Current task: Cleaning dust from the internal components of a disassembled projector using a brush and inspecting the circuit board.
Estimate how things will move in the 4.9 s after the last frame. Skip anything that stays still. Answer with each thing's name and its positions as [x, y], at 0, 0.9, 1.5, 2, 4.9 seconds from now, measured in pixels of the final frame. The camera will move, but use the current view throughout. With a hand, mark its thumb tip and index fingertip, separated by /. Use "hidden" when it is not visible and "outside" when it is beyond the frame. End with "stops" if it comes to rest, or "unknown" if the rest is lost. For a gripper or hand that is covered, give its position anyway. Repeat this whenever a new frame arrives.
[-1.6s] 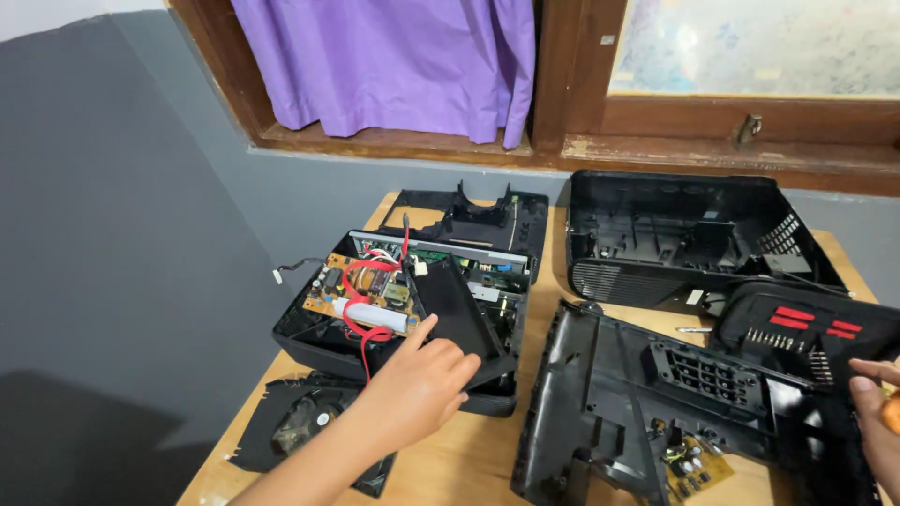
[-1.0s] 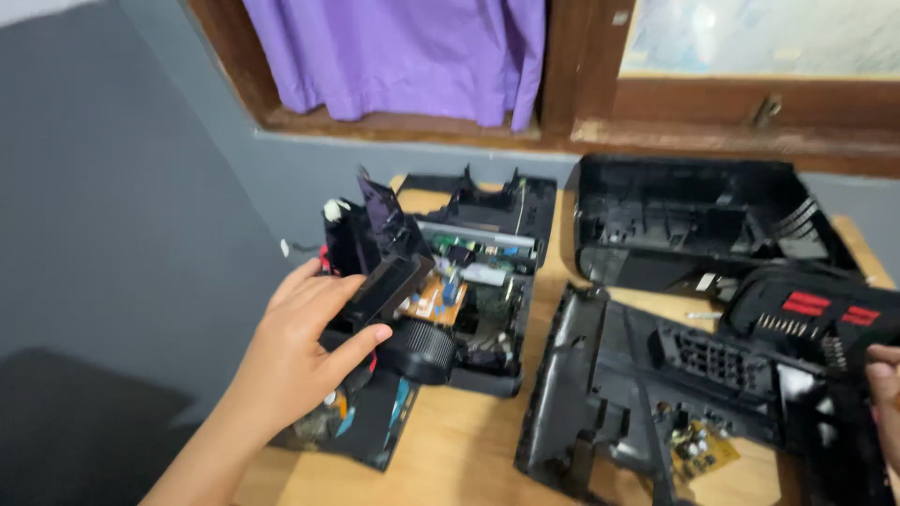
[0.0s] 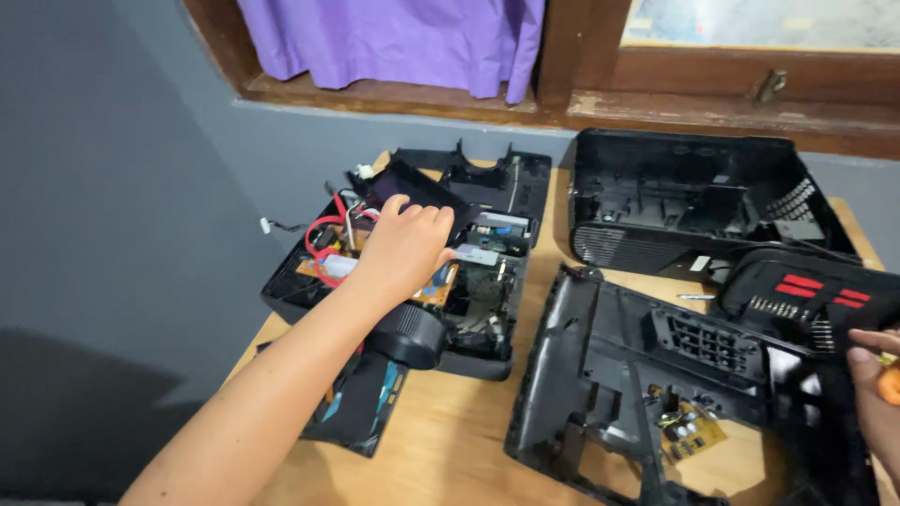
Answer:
small black plastic shield: [408, 190] [410, 183] [461, 176] [461, 176] hidden
large black projector cover panel: [668, 377] [668, 377] [668, 377] [671, 401] [385, 217]
orange-handled brush: [889, 382] outside [896, 359] [899, 360] hidden
left hand: [450, 256]/[439, 228] [501, 180]/[464, 198] [563, 298]/[563, 245] [535, 461]/[510, 425] [374, 281]/[404, 272]
right hand: [861, 351]/[853, 338] [848, 359]/[850, 337] [839, 359]/[838, 340] [847, 358]/[845, 338] unknown

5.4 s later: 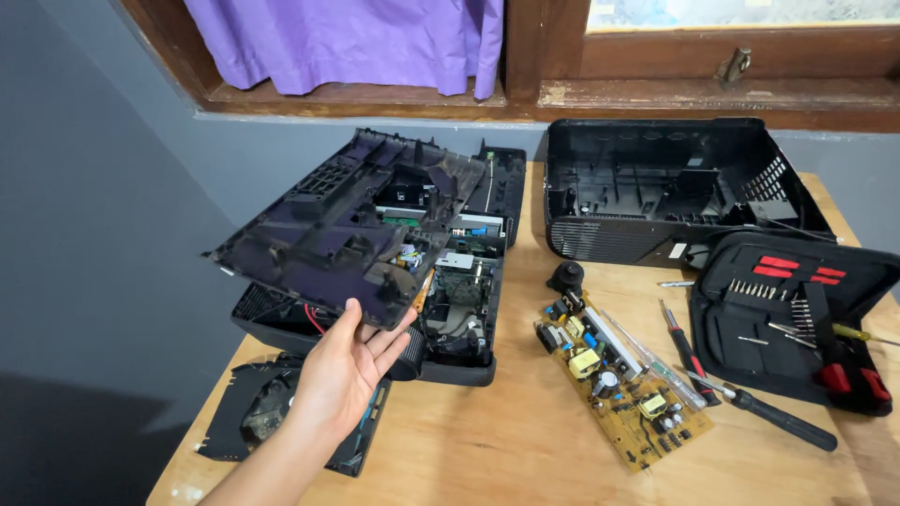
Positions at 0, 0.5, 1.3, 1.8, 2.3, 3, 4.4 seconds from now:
black zip tool case: [787, 318] [787, 318] [787, 318] [787, 312] [807, 326] [850, 348] [860, 358]
orange-handled brush: hidden hidden outside outside [892, 346] outside outside
left hand: [353, 302]/[388, 302] [412, 352]/[443, 345] [717, 323]/[687, 266] [704, 297]/[682, 269] [725, 306]/[705, 282] [761, 317]/[750, 325] [763, 300]/[745, 294]

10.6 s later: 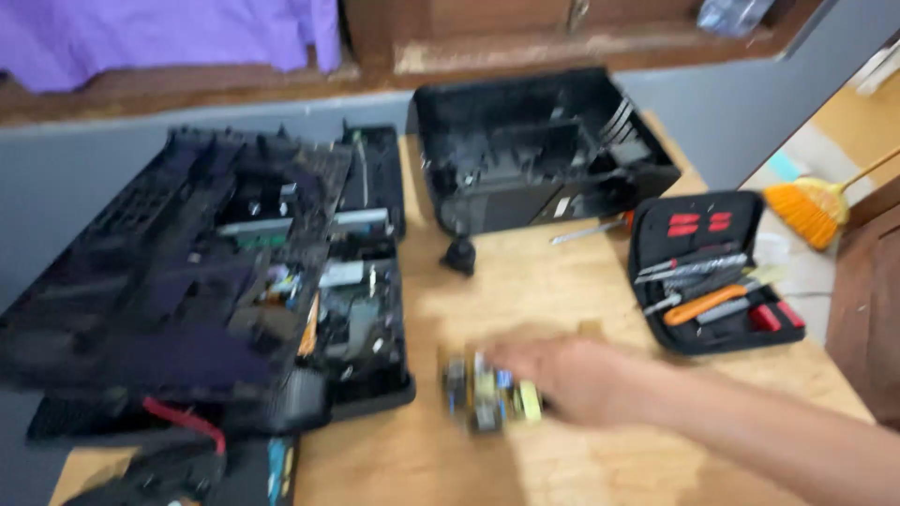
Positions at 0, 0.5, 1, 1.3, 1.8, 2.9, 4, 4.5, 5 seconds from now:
orange-handled brush: [714, 298] [714, 298] [684, 316] [690, 289] [568, 402] [570, 389] [634, 325] [658, 349] [669, 334]
brown power supply circuit board: [509, 382] [519, 413] [526, 433] [547, 436] [550, 449] [527, 430] [536, 433] stops
right hand: [543, 402]/[484, 356] [693, 284]/[667, 259] [686, 323]/[674, 311] [702, 299]/[704, 293] [649, 344]/[645, 318] [616, 415]/[596, 405] [670, 343]/[654, 326] [696, 362]/[668, 350] [678, 341]/[664, 326]

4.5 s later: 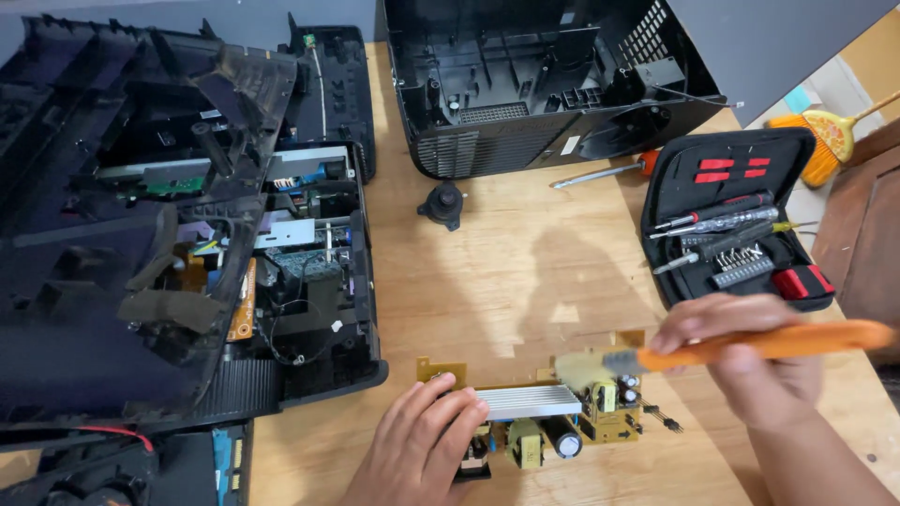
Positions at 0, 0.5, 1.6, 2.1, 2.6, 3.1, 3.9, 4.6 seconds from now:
orange-handled brush: [717, 349] [720, 327] [653, 431] [710, 452] [588, 484] [627, 440] [647, 381] [660, 372]
brown power supply circuit board: [534, 410] [530, 411] [515, 403] [516, 405] [514, 406] [519, 399] [518, 393] [527, 394]
left hand: [472, 460]/[481, 409] [486, 477]/[475, 398] [483, 474]/[464, 378] [486, 477]/[461, 370] [487, 475]/[457, 363] [487, 466]/[459, 355] [489, 463]/[460, 356] [496, 462]/[470, 353]
right hand: [738, 348]/[700, 327] [714, 319]/[695, 296] [606, 426]/[614, 422] [681, 442]/[654, 423] [562, 493]/[545, 467] [645, 447]/[614, 424] [609, 370]/[586, 351] [624, 359]/[607, 355]

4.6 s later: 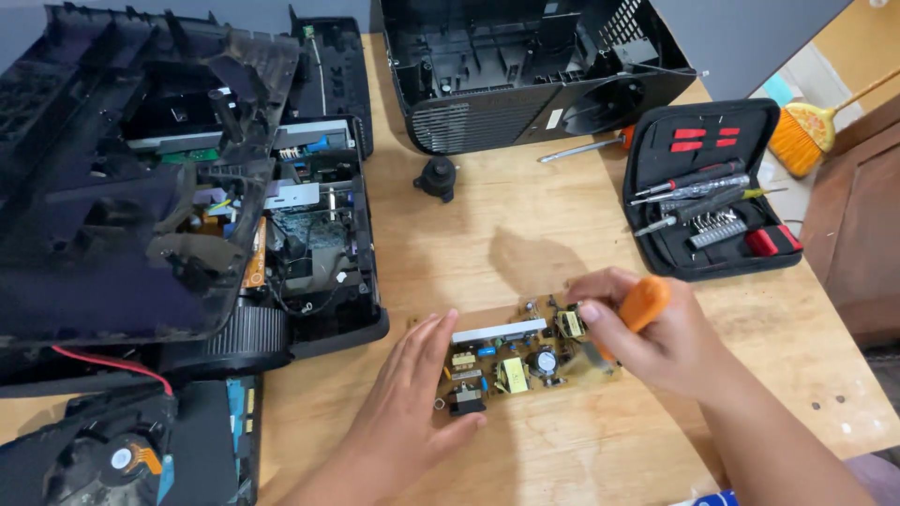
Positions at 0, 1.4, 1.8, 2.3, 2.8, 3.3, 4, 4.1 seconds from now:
orange-handled brush: [626, 320] [632, 423] [616, 419] [620, 410] [612, 421] [595, 402] [611, 394] [656, 383]
right hand: [591, 309]/[578, 309] [634, 427]/[566, 381] [626, 424]/[559, 383] [617, 417]/[560, 375] [609, 424]/[548, 385] [607, 411]/[552, 381] [598, 405]/[553, 373] [619, 389]/[572, 361]

